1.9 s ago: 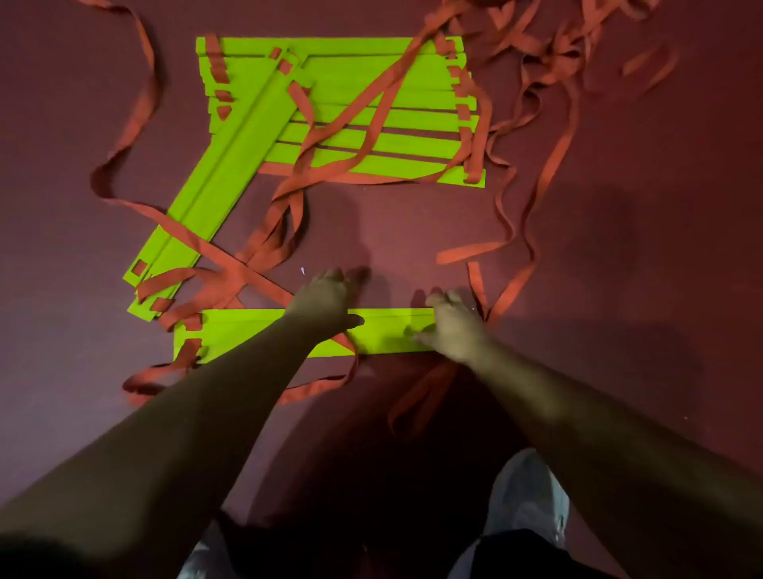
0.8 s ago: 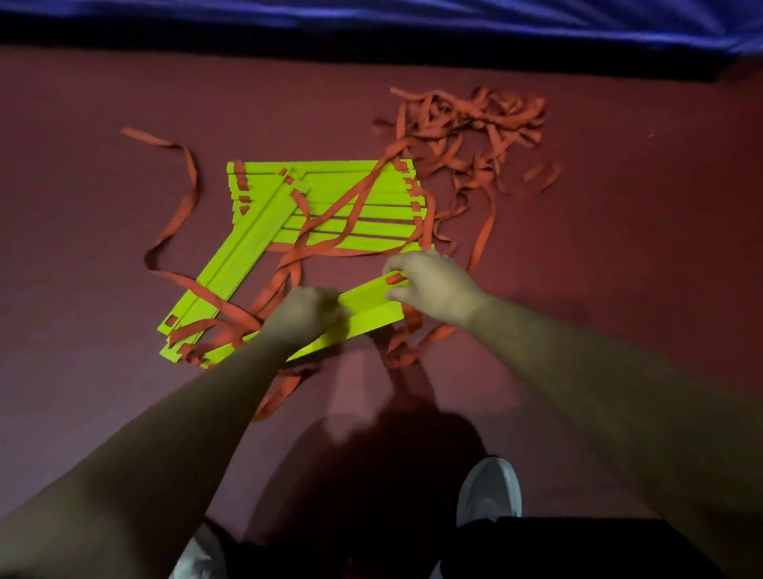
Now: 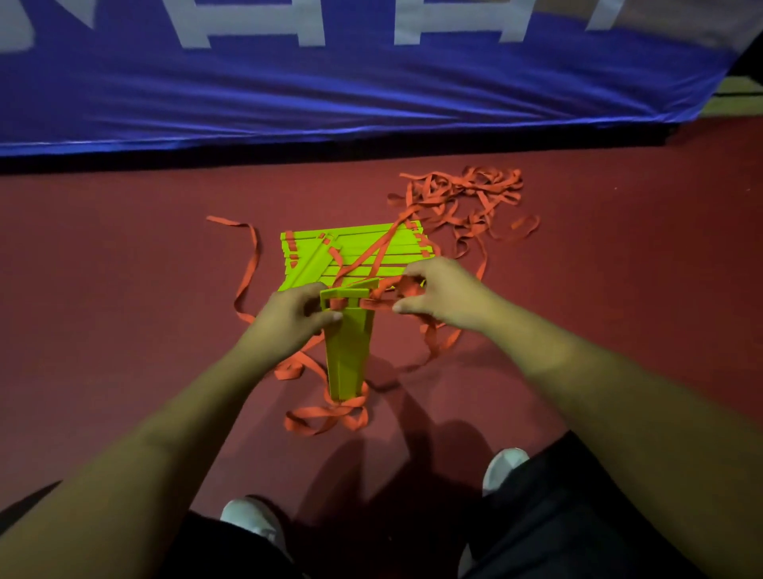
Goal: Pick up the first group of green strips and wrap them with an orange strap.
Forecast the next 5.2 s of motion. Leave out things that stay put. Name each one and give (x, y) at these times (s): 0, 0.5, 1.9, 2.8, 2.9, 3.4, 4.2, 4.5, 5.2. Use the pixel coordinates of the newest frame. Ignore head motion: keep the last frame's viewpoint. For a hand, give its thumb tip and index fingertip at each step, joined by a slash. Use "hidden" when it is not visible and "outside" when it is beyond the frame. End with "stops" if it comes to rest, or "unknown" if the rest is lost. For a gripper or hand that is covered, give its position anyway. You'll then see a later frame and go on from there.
bundle of green strips: (348, 339) (343, 346) (331, 333) (337, 349) (339, 343) (370, 313) (390, 308) (390, 292) (395, 309)
orange strap: (393, 293) (371, 294) (385, 264) (375, 338) (373, 340) (353, 362) (358, 375) (359, 370) (357, 368)
left hand: (339, 316)/(334, 311) (341, 316)/(346, 310) (339, 293)/(327, 276) (360, 340)/(345, 304) (364, 325)/(336, 293) (310, 208)/(300, 223) (329, 239)/(342, 237) (330, 229)/(320, 229) (302, 216)/(297, 229)
right hand: (392, 310)/(410, 301) (364, 312)/(364, 284) (429, 251)/(425, 254) (409, 275)/(398, 266) (402, 280)/(392, 270) (346, 326)/(351, 305) (377, 277)/(379, 270) (372, 273)/(353, 250) (365, 287)/(348, 281)

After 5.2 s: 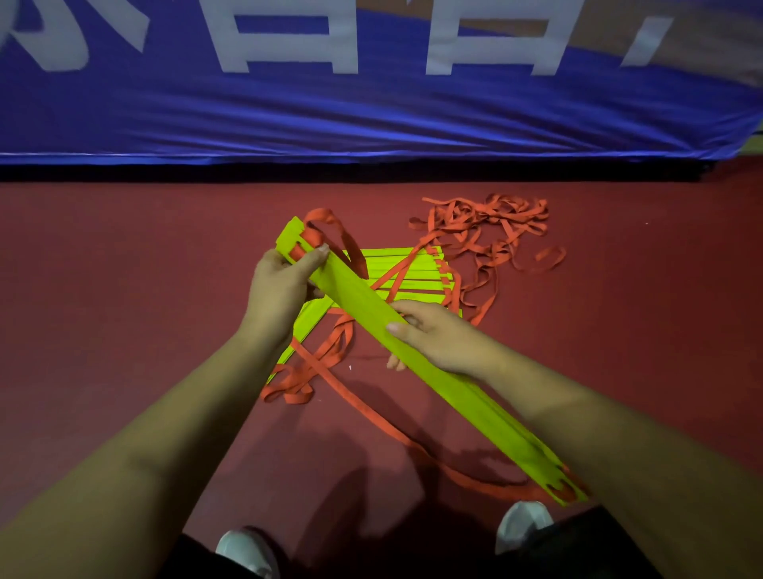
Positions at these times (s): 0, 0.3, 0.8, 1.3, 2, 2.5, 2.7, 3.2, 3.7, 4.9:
bundle of green strips: (417, 349) (416, 362) (404, 354) (414, 343) (415, 320) (369, 318) (394, 332) (426, 307) (435, 300) (502, 318)
orange strap: (376, 418) (376, 420) (378, 421) (354, 292) (403, 425) (382, 415) (385, 419) (353, 398) (329, 385) (330, 272)
left hand: (328, 246)/(321, 258) (322, 251)/(312, 265) (346, 253)/(325, 246) (370, 310)/(363, 321) (394, 367)/(385, 361) (355, 337)/(349, 310) (370, 353)/(371, 314) (344, 332)/(333, 299) (352, 319)/(330, 285) (278, 259)/(265, 256)
right hand: (387, 323)/(371, 316) (369, 353)/(375, 310) (384, 353)/(376, 344) (394, 313)/(392, 311) (458, 262)/(457, 268) (387, 318)/(396, 290) (387, 360)/(375, 291) (418, 320)/(412, 279) (409, 318)/(383, 266) (441, 315)/(418, 272)

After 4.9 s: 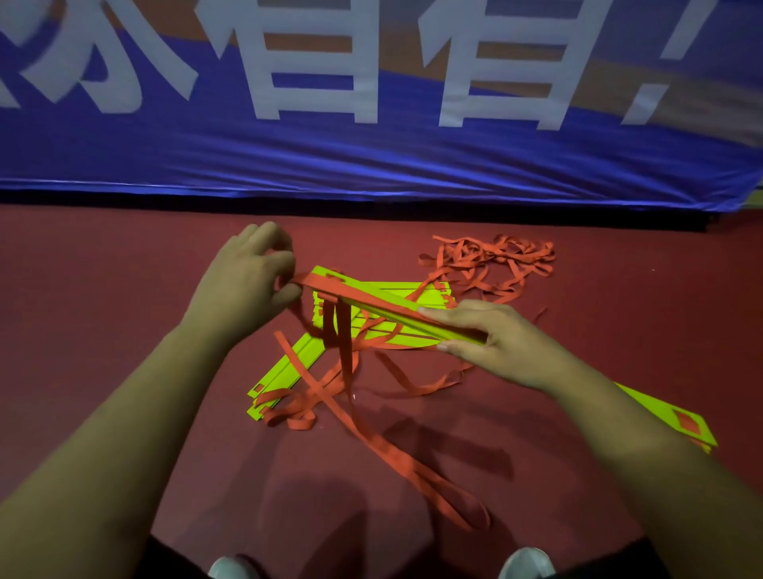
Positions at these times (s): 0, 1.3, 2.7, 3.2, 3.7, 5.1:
bundle of green strips: (495, 349) (419, 376) (414, 321) (401, 286) (396, 297) (394, 302)
orange strap: (340, 298) (356, 285) (336, 259) (347, 244) (343, 204) (337, 212)
left hand: (294, 285)/(283, 282) (342, 221)/(356, 230) (371, 213)/(365, 230) (379, 195)/(368, 202) (354, 205)/(354, 201) (344, 222)/(351, 213)
right hand: (439, 343)/(419, 302) (381, 326)/(367, 322) (381, 288)/(381, 281) (376, 275)/(380, 240) (383, 280)/(385, 281) (378, 299)/(386, 302)

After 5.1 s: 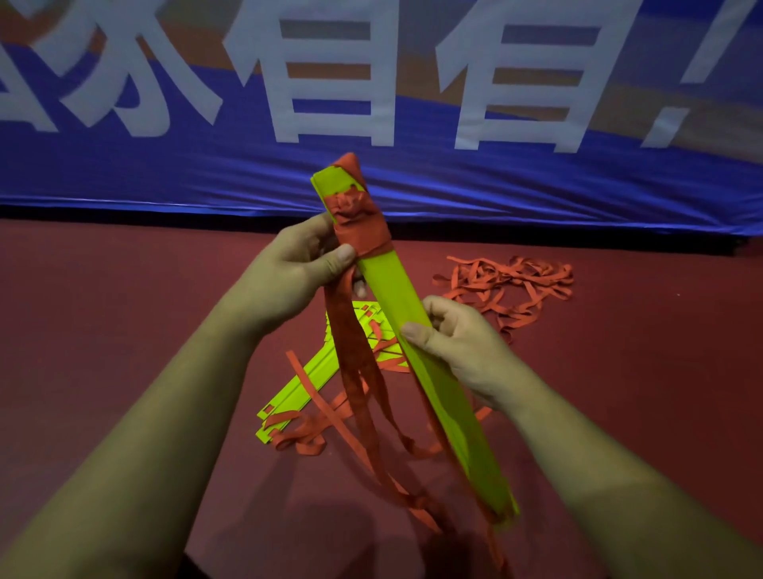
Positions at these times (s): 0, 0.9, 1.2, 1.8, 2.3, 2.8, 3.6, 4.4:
bundle of green strips: (412, 334) (409, 342) (415, 347) (423, 337) (428, 346) (413, 338) stops
orange strap: (355, 241) (347, 246) (352, 263) (355, 247) (348, 240) (345, 235) (362, 236) (348, 230)
left hand: (362, 251)/(370, 243) (364, 254)/(370, 255) (367, 286)/(371, 277) (371, 255)/(367, 266) (355, 250)/(350, 266) (359, 257)/(364, 251) (390, 264)/(358, 262) (350, 266)/(351, 269)
right hand: (395, 330)/(403, 333) (393, 320)/(395, 306) (397, 332)/(415, 337) (397, 315)/(416, 321) (400, 314)/(387, 284) (391, 337)/(391, 290) (397, 329)/(408, 327) (407, 321)/(413, 325)

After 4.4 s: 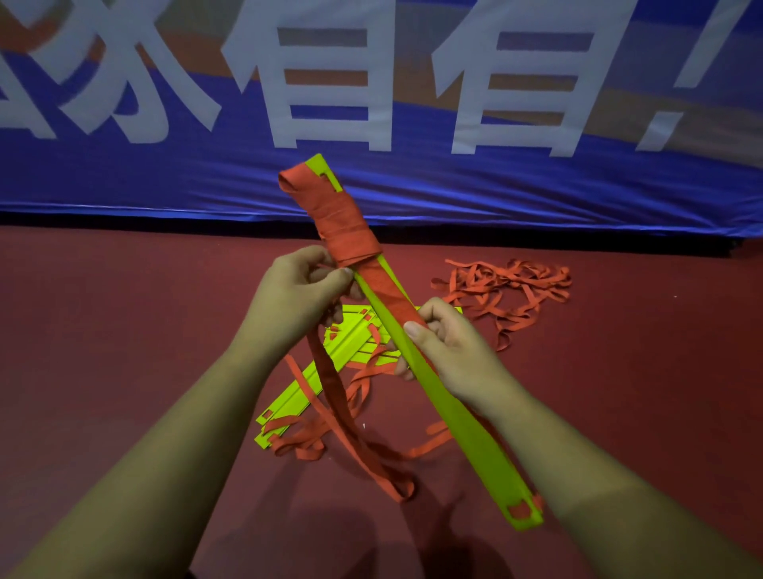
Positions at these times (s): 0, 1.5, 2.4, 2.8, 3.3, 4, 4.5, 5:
bundle of green strips: (408, 337) (412, 311) (370, 317) (387, 304) (386, 299) (398, 308) (381, 302) (388, 303)
orange strap: (346, 235) (371, 219) (327, 213) (336, 205) (343, 215) (351, 214) (343, 206) (350, 204)
left hand: (348, 271)/(349, 274) (386, 276)/(371, 288) (333, 248)/(343, 242) (338, 248)/(342, 267) (367, 260)/(367, 266) (395, 275)/(366, 268) (358, 276)/(358, 249) (365, 272)/(362, 261)
right hand: (405, 325)/(411, 329) (406, 324)/(427, 329) (386, 333)/(389, 335) (401, 315)/(408, 310) (386, 337)/(387, 322) (392, 322)/(390, 286) (398, 321)/(397, 320) (404, 312)/(391, 325)

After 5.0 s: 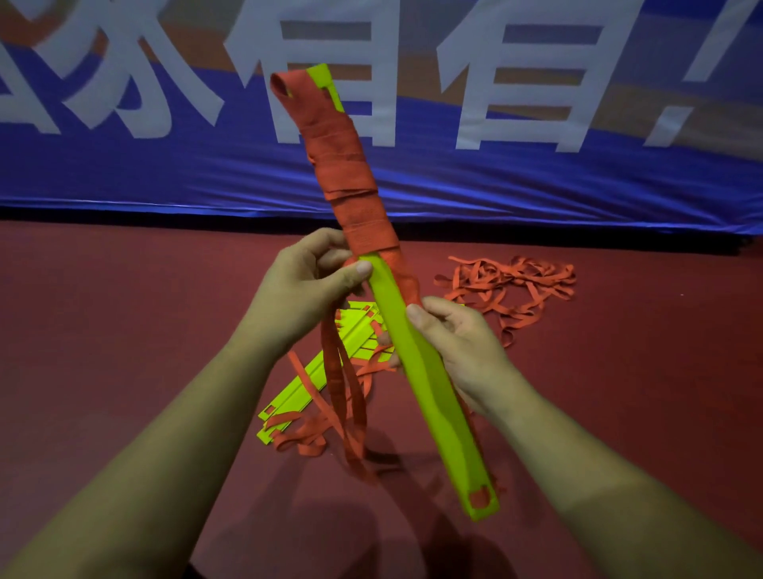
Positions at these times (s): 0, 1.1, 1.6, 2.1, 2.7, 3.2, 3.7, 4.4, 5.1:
bundle of green strips: (391, 298) (389, 284) (394, 293) (384, 286) (387, 305) (401, 282) (385, 295) (387, 291) (376, 253)
orange strap: (353, 198) (360, 185) (344, 205) (348, 181) (333, 200) (368, 186) (332, 201) (336, 194) (339, 170)
left hand: (368, 268)/(365, 257) (363, 261)/(367, 252) (395, 273)/(375, 269) (361, 263)/(366, 247) (368, 266)/(368, 266) (375, 273)/(367, 285) (368, 279)/(377, 280) (402, 281)/(379, 284) (370, 279)/(376, 275)
right hand: (407, 308)/(393, 322) (396, 322)/(416, 331) (393, 329)/(417, 330) (394, 331)/(405, 337) (387, 323)/(403, 314) (402, 322)/(421, 324) (386, 330)/(406, 318) (400, 328)/(420, 329) (397, 329)/(416, 320)

